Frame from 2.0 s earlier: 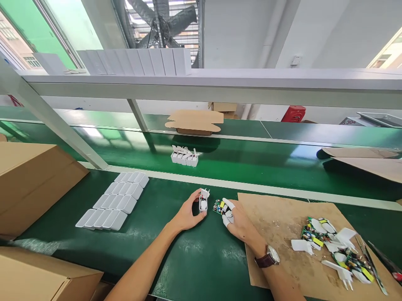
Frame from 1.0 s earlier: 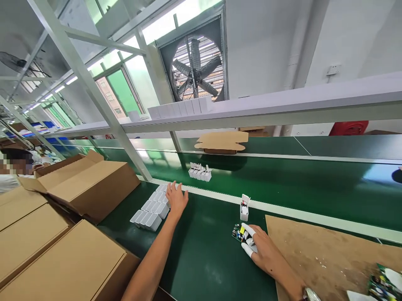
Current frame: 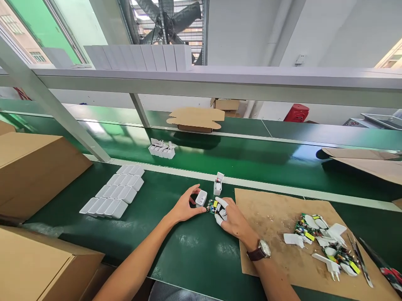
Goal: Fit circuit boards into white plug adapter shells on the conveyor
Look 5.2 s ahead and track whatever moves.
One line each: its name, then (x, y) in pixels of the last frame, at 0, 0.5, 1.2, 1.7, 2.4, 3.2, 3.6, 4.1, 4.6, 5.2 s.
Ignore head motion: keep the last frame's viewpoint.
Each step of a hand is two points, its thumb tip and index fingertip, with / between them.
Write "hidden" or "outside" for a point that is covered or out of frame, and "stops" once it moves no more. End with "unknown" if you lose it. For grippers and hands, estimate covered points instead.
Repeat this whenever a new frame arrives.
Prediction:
white adapter shell: (201, 198) (202, 200) (203, 201) (203, 202) (206, 205) (209, 205) (209, 202) (208, 205) stops
circuit board with plug cap: (214, 207) (213, 202) (212, 202) (211, 202) (212, 204) (208, 203) (208, 202) (206, 204) (207, 205) hidden
left hand: (204, 207)/(200, 185) (202, 208)/(203, 189) (205, 208)/(207, 192) (206, 207)/(207, 192) (208, 213)/(209, 194) (207, 210)/(201, 184) (207, 211)/(200, 185) (203, 207)/(202, 189) (202, 207)/(203, 190) (211, 216)/(203, 193)
right hand: (220, 213)/(213, 197) (219, 210)/(216, 194) (217, 213)/(213, 194) (218, 213)/(214, 193) (213, 215)/(214, 194) (214, 211)/(207, 203) (214, 211)/(206, 204) (213, 211)/(205, 201) (211, 212)/(206, 200) (214, 203)/(206, 200)

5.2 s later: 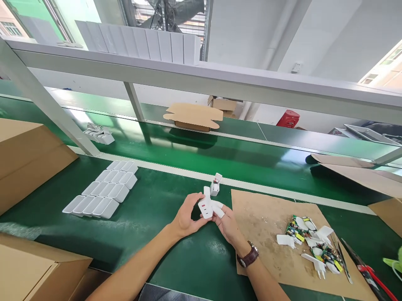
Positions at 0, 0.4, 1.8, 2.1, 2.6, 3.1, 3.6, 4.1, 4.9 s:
white adapter shell: (205, 207) (207, 208) (210, 187) stops
white adapter shell: hidden hidden (118, 171) (184, 192) (195, 197) (197, 201) (197, 203) stops
circuit board with plug cap: hidden hidden hidden hidden (298, 232) (239, 223) (216, 211) (211, 201) (208, 203)
left hand: (208, 218)/(202, 194) (209, 216)/(203, 196) (136, 178)/(137, 181) (183, 190)/(182, 193) (202, 204)/(199, 195) (201, 208)/(201, 200) (201, 213)/(202, 202) (197, 211)/(198, 187) (200, 208)/(203, 190)
right hand: (212, 204)/(204, 201) (212, 204)/(200, 204) (215, 206)/(214, 193) (223, 206)/(220, 192) (303, 246)/(290, 233) (241, 227)/(231, 208) (223, 219)/(217, 203) (219, 207)/(217, 193) (216, 213)/(213, 195)

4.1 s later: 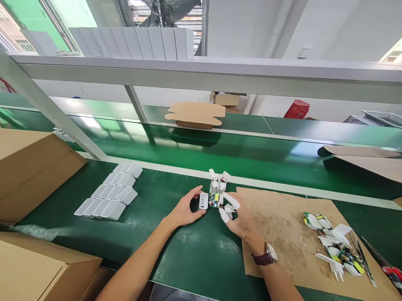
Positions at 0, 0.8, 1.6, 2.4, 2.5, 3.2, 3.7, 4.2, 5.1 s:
white adapter shell: (203, 201) (204, 202) (204, 202) (205, 202) (205, 202) (211, 207) stops
circuit board with plug cap: (215, 200) (212, 202) (212, 202) (213, 203) (213, 203) (210, 205) stops
right hand: (224, 206)/(221, 191) (221, 212)/(216, 194) (220, 212)/(217, 194) (221, 213)/(216, 194) (221, 213)/(215, 194) (214, 214)/(207, 203) (214, 212)/(207, 202) stops

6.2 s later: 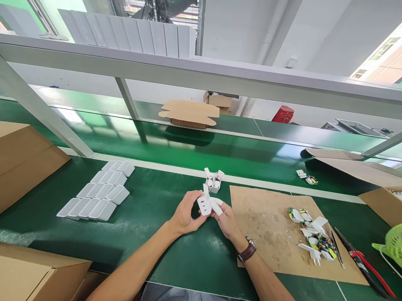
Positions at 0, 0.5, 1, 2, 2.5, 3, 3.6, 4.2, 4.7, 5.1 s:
white adapter shell: (204, 205) (200, 183) stops
white adapter shell: hidden hidden hidden (189, 193) (189, 195) (189, 196) (191, 194) (195, 196) (199, 202) (195, 200)
circuit board with plug cap: hidden hidden hidden (310, 218) (310, 212) (256, 214) (252, 209) (252, 209) (247, 210) (206, 199)
circuit board with plug cap: (308, 178) (308, 178) (308, 178) (308, 178) (308, 178) (308, 178) (263, 172) (295, 213) stops
left hand: (205, 210)/(203, 192) (199, 186)/(198, 174) (153, 186)/(148, 178) (195, 198)/(192, 192) unknown
right hand: (211, 202)/(204, 199) (220, 191)/(221, 180) (217, 202)/(216, 189) (316, 220)/(312, 216) (314, 213)/(312, 209) (263, 208)/(258, 199) (257, 170)/(261, 168) (280, 216)/(279, 203) (251, 215)/(249, 201) (207, 205)/(205, 192)

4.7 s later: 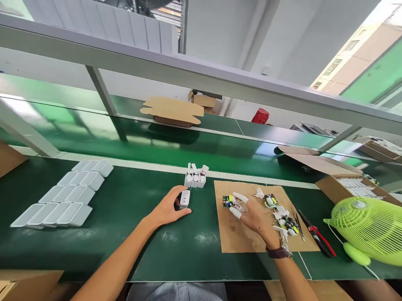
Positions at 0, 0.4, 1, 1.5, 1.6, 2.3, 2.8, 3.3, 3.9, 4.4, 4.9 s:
circuit board with plug cap: (229, 201) (191, 194) (190, 197) (190, 197) (190, 197) (190, 197) (190, 199) (188, 199) stops
left hand: (188, 207)/(188, 190) (183, 204)/(181, 182) (185, 201)/(183, 179) (186, 201)/(185, 180) (186, 201)/(185, 180) (185, 201)/(186, 181) (185, 206)/(188, 185) (184, 200)/(184, 182) (188, 204)/(178, 178) (180, 194)/(178, 179) (179, 193)/(176, 180)
right hand: (233, 206)/(231, 193) (192, 199)/(190, 187) (193, 203)/(191, 187) (193, 203)/(192, 188) (193, 202)/(192, 187) (193, 204)/(193, 186) (195, 201)/(191, 191) (189, 209)/(184, 197) (193, 203)/(186, 196) stops

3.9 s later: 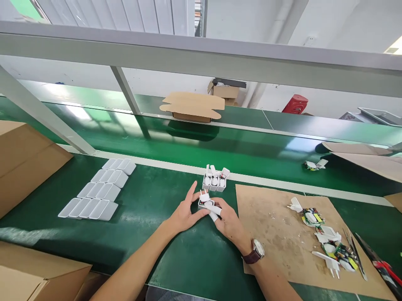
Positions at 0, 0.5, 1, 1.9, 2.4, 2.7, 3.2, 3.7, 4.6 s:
white adapter shell: (207, 203) (206, 201) (206, 204) (207, 209) (191, 184) (197, 179) (199, 182) stops
left hand: (206, 209)/(195, 179) (197, 198)/(195, 182) (197, 196)/(193, 182) (211, 215)/(198, 192) (194, 188)/(184, 169) (199, 182)/(193, 167) (142, 170)/(139, 163) (122, 117)/(112, 109) (94, 210)/(104, 195)
right hand: (211, 209)/(203, 200) (211, 209)/(205, 198) (209, 210)/(206, 198) (212, 203)/(202, 202) (209, 208)/(202, 202) (207, 213)/(198, 209) (206, 215)/(199, 217) (208, 219)/(197, 219) (207, 216)/(199, 214)

